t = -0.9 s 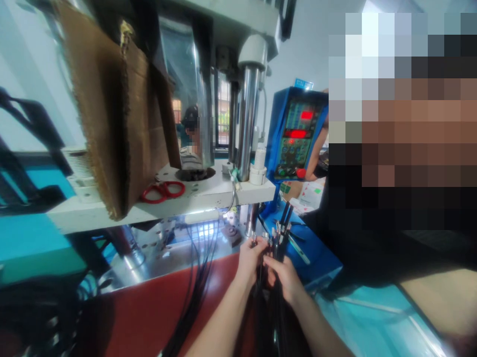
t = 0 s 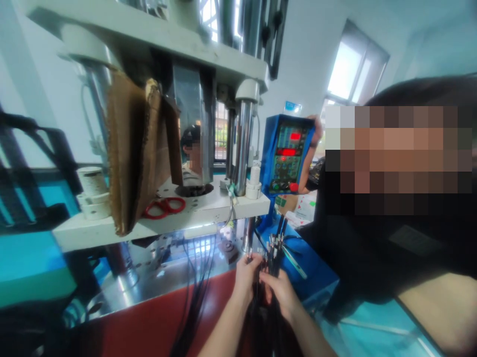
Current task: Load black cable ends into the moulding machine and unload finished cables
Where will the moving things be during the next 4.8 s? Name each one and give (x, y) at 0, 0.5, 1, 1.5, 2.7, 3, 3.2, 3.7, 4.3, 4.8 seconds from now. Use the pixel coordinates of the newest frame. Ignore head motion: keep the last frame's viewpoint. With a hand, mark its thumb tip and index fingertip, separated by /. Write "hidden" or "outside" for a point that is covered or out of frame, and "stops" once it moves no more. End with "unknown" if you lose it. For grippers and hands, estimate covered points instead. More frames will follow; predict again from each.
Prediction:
black cable bundle with moulded ends: (268, 319) (265, 316) (262, 316) (265, 320) (268, 331) (268, 331) (267, 328) (269, 326) (267, 324) (262, 327)
left hand: (264, 255)/(259, 260) (263, 255)/(261, 262) (263, 256)/(259, 261) (262, 256)/(258, 260) (265, 258)/(260, 263) (265, 258)/(261, 263) (266, 257)/(262, 262) (266, 258)/(262, 263) (257, 248)/(252, 254) (269, 256)/(263, 254)
right hand: (260, 272)/(261, 279) (260, 271)/(261, 278) (259, 272)/(260, 279) (259, 272)/(260, 280) (261, 271)/(264, 279) (261, 271)/(264, 281) (261, 270)/(264, 282) (262, 270)/(263, 277) (264, 275)/(265, 279) (269, 283)/(265, 276)

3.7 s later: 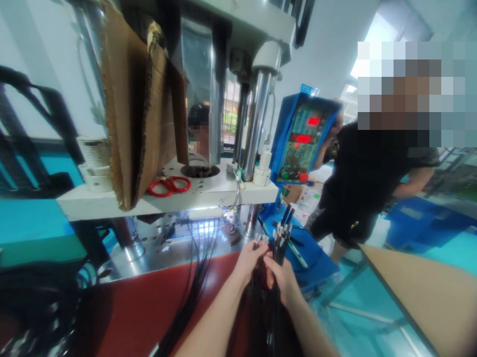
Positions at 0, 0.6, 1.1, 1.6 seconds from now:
left hand: (270, 244)/(265, 249) (262, 234)/(256, 240) (274, 243)/(267, 241) (269, 245)/(269, 237)
right hand: (265, 255)/(265, 262) (266, 260)/(266, 264) (270, 268)/(267, 261) (267, 268)/(262, 259)

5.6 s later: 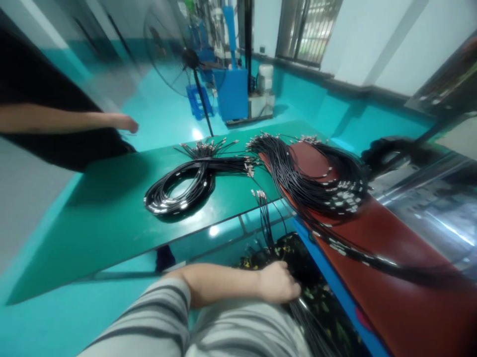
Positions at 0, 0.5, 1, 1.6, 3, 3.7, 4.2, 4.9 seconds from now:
black cable bundle with moulded ends: (307, 319) outside (189, 268) (159, 230) (132, 226) (139, 225) (114, 214) (114, 214)
left hand: (293, 292)/(289, 290) (220, 282)/(196, 305) (107, 152)/(98, 156) (100, 212)/(116, 210) (87, 343)/(83, 339) (62, 211)/(77, 210) (130, 199)/(131, 192) (181, 190)/(168, 173)

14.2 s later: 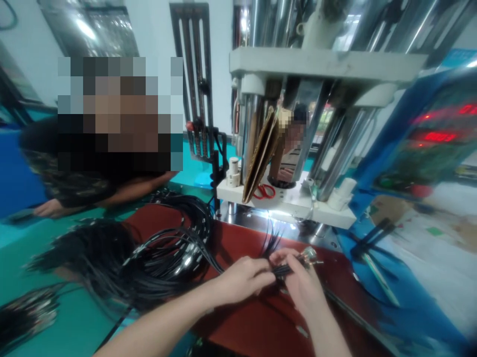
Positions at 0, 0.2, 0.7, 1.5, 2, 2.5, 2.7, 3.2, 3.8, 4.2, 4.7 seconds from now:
black cable bundle with metal connectors: (201, 256) (195, 249) (195, 252) (198, 257) (198, 268) (194, 278) (195, 285) (202, 281) (207, 275) stops
slotted metal fixture bar: (350, 314) (350, 314) (350, 314) (350, 314) (332, 303) (315, 293) (306, 280) (301, 269) (306, 276) stops
left hand: (273, 274)/(264, 288) (272, 260)/(266, 277) (283, 269)/(279, 274) (286, 261)/(285, 263) (287, 274)/(284, 269) (291, 297)/(289, 303) (294, 305)/(295, 314) (295, 303)/(294, 320) (306, 306)/(300, 308) (301, 305)/(296, 311) (301, 291)/(295, 293)
right hand: (289, 255)/(282, 255) (289, 243)/(275, 244) (300, 224)/(289, 212) (302, 249)/(295, 241) unknown

